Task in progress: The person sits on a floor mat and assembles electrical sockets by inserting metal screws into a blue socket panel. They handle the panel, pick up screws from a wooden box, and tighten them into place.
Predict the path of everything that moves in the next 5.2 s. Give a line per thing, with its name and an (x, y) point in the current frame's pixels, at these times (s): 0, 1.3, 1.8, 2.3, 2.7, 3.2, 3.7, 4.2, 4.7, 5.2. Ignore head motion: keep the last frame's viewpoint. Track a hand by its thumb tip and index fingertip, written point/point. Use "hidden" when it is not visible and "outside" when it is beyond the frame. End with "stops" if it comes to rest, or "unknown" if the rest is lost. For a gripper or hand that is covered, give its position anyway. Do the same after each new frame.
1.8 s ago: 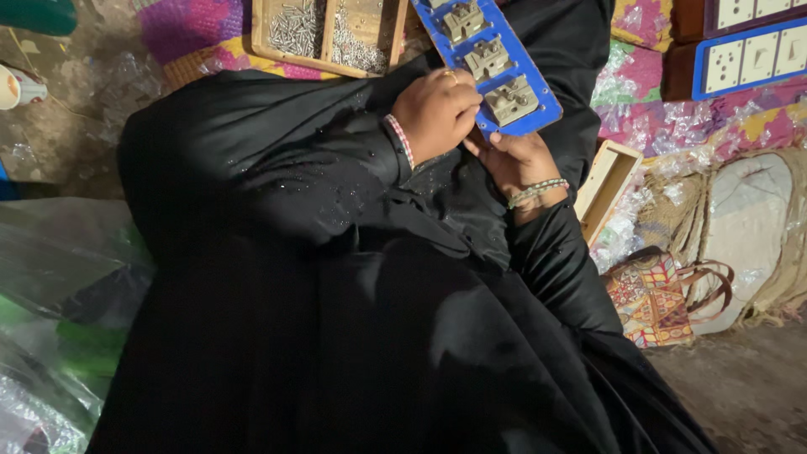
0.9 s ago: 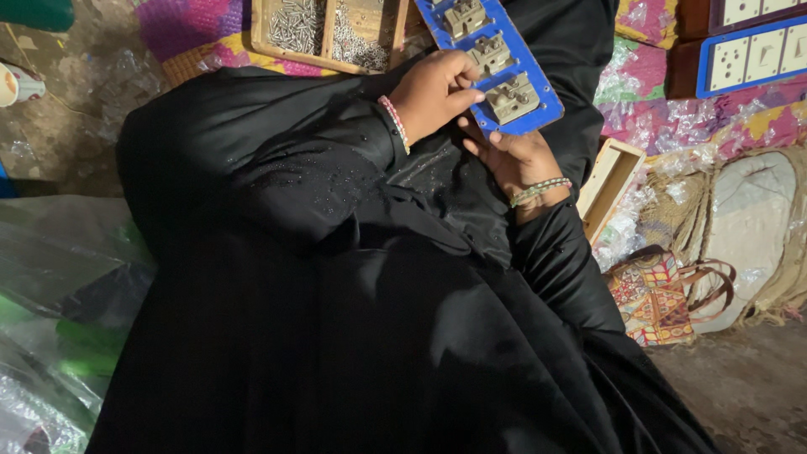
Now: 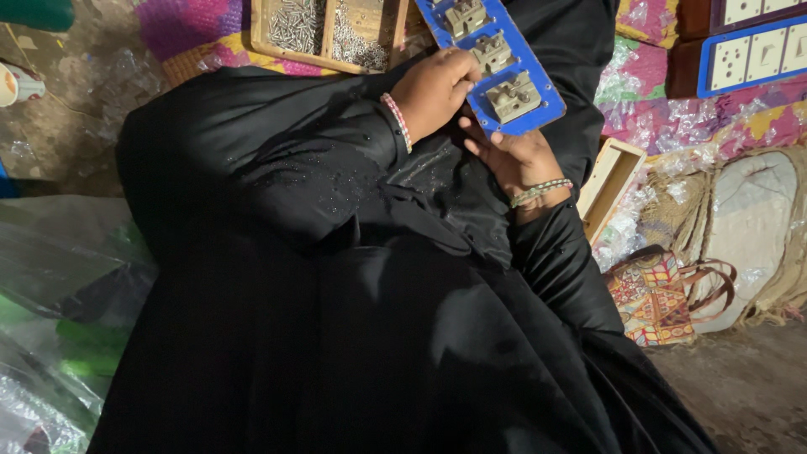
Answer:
blue socket panel: (480, 40) (479, 33) (478, 32) (473, 29) (465, 27) (473, 26) (471, 25) (462, 16) outside (458, 1)
left hand: (474, 79)/(474, 70) (407, 91)/(406, 84) (295, 22)/(289, 18) (297, 15)/(293, 15) (320, 4)/outside (335, 9)/(334, 5) (384, 41)/(363, 27) outside (510, 47)/(513, 39) (493, 91)/(481, 88)
right hand: (494, 134)/(486, 96) (498, 108)/(492, 95) (499, 113)/(496, 103) (490, 113)/(488, 107) (485, 115)/(481, 102) (492, 111)/(486, 95) (486, 112)/(490, 78) (492, 113)/(502, 85) (480, 121)/(494, 107) (473, 123)/(494, 120)

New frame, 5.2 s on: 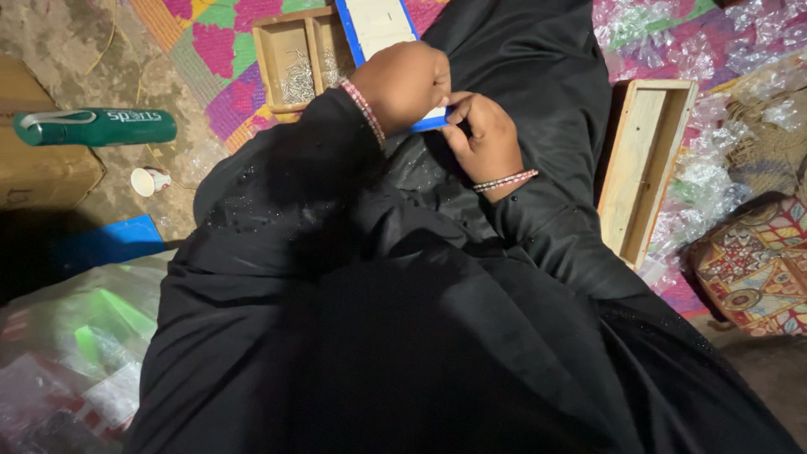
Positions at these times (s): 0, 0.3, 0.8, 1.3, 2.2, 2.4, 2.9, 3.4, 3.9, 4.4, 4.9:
blue socket panel: (385, 32) (386, 34) (416, 66) (416, 49) (411, 34) (416, 32) (423, 24) stops
left hand: (443, 94)/(432, 95) (446, 96)/(437, 100) (402, 67)/(405, 56) (325, 101)/(325, 99) (345, 76)/(343, 75) (411, 86)/(412, 80) (454, 86)/(452, 77) (451, 97)/(453, 86) (459, 80)/(452, 76) (454, 77)/(448, 65) (452, 82)/(447, 76)
right hand: (443, 127)/(459, 118) (441, 124)/(460, 118) (447, 116)/(456, 95) (460, 98)/(468, 96) (462, 96)/(473, 99) (466, 95)/(473, 96) stops

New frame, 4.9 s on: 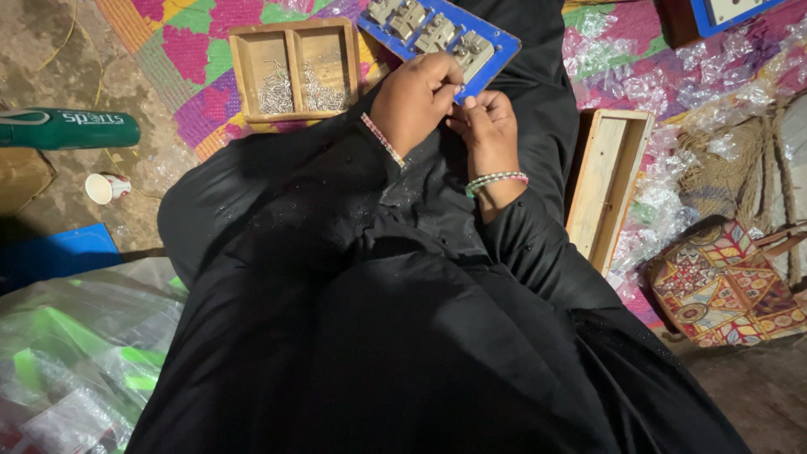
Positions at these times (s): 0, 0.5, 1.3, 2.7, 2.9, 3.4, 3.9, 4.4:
blue socket panel: (426, 25) (427, 29) (425, 34) (433, 47) (434, 50) (432, 42) (437, 30) (437, 30)
left hand: (457, 87)/(453, 81) (449, 101)/(460, 87) (419, 79)/(417, 66) (323, 99)/(321, 94) (340, 109)/(335, 104) (334, 81)/(330, 79) (464, 81)/(465, 74) (467, 86)/(463, 80)

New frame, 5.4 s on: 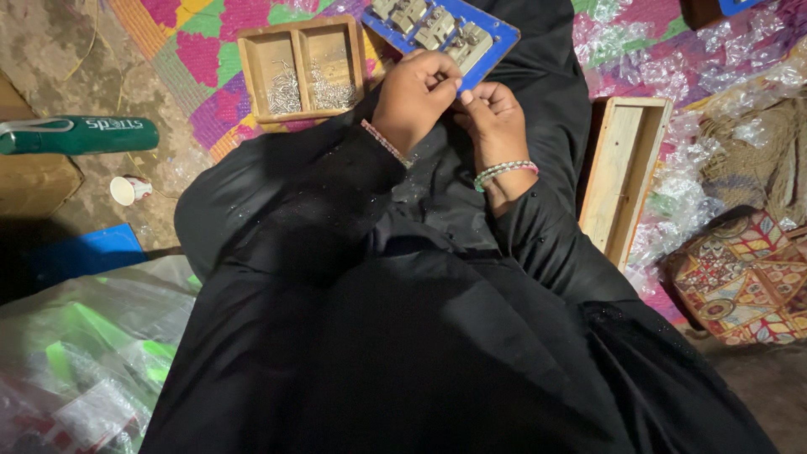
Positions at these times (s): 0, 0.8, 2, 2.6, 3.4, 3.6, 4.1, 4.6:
blue socket panel: (429, 23) (427, 24) (422, 28) (413, 42) (450, 75) (473, 93) (507, 109) (492, 175)
left hand: (458, 82)/(457, 78) (454, 80)/(450, 68) (436, 73)/(427, 64) (417, 89)/(425, 101) (435, 170)/(433, 167) (448, 192)/(446, 191) (463, 237)/(453, 233) (510, 293)/(553, 151)
right hand: (467, 92)/(469, 94) (464, 93)/(467, 96) (460, 96)/(464, 98) (442, 123)/(448, 118) (527, 161)/(500, 137) (529, 160)/(507, 143) (559, 207)/(535, 176) (543, 218)/(505, 200)

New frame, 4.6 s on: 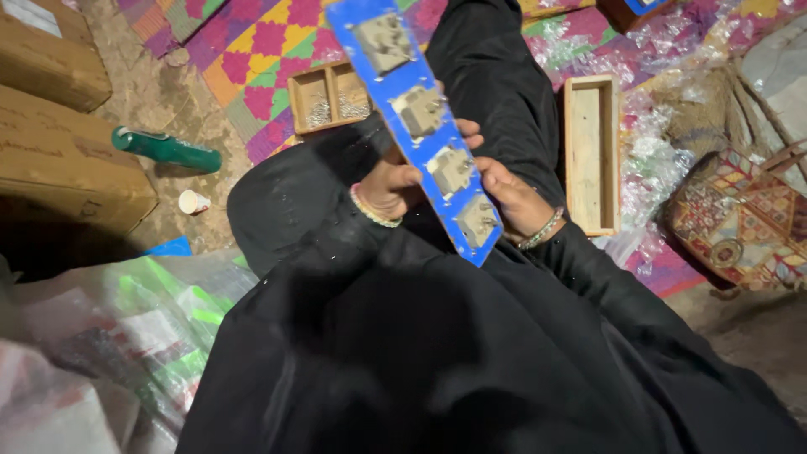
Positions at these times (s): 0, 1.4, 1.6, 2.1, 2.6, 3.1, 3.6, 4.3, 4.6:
blue socket panel: (422, 126) (397, 95) (442, 140) (487, 153) (496, 149) (496, 152) (495, 154) (492, 160) (493, 161)
long wooden socket casing: (590, 154) (493, 158) (515, 168) (519, 189) (525, 186) (531, 185) (535, 186) hidden hidden
left hand: (416, 175)/(444, 90) (385, 176)/(349, 86) (430, 187)/(425, 100) (478, 194)/(492, 115) (484, 194)/(499, 114) (486, 198)/(497, 118) (482, 196)/(501, 122) (482, 200)/(511, 128) (481, 199)/(512, 127)
right hand: (488, 171)/(462, 168) (525, 184)/(519, 174) (527, 181)/(526, 171) (602, 152)/(599, 138) (603, 149)/(594, 139) (605, 146)/(594, 136) (605, 140)/(595, 132) (599, 146)/(590, 131) (602, 149)/(589, 137)

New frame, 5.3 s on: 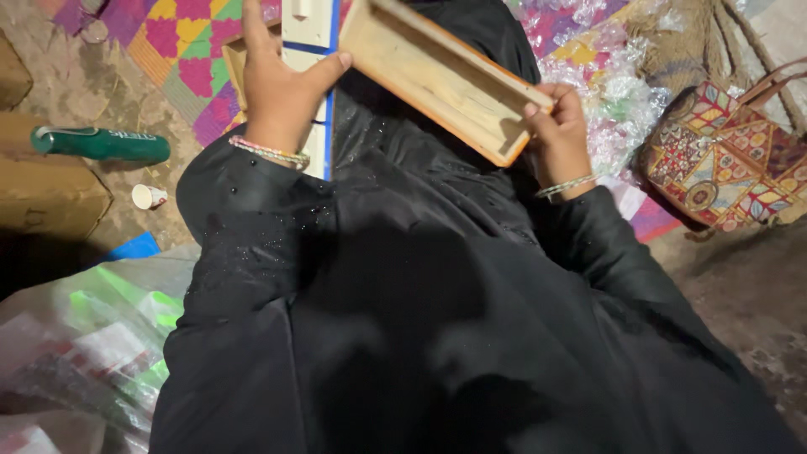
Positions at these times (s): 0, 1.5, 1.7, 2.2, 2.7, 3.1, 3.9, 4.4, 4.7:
blue socket panel: (310, 50) (410, 49) (424, 53) (437, 61) (438, 64) (445, 73) outside hidden hidden
long wooden socket casing: (441, 78) (463, 47) (470, 44) (380, 59) (411, 98) (421, 110) outside hidden hidden
left hand: (345, 62)/outside (387, 76)/(391, 71) (402, 80)/(404, 73) (417, 85)/(417, 89) (383, 50)/(365, 57) outside/(374, 13) outside outside outside
right hand: (531, 109)/(537, 93) (493, 142)/(512, 102) (501, 141)/(544, 83) (477, 164)/(524, 93) (482, 167)/(521, 97) (528, 129)/(543, 98) (439, 33)/outside (441, 17)/outside (448, 25)/outside

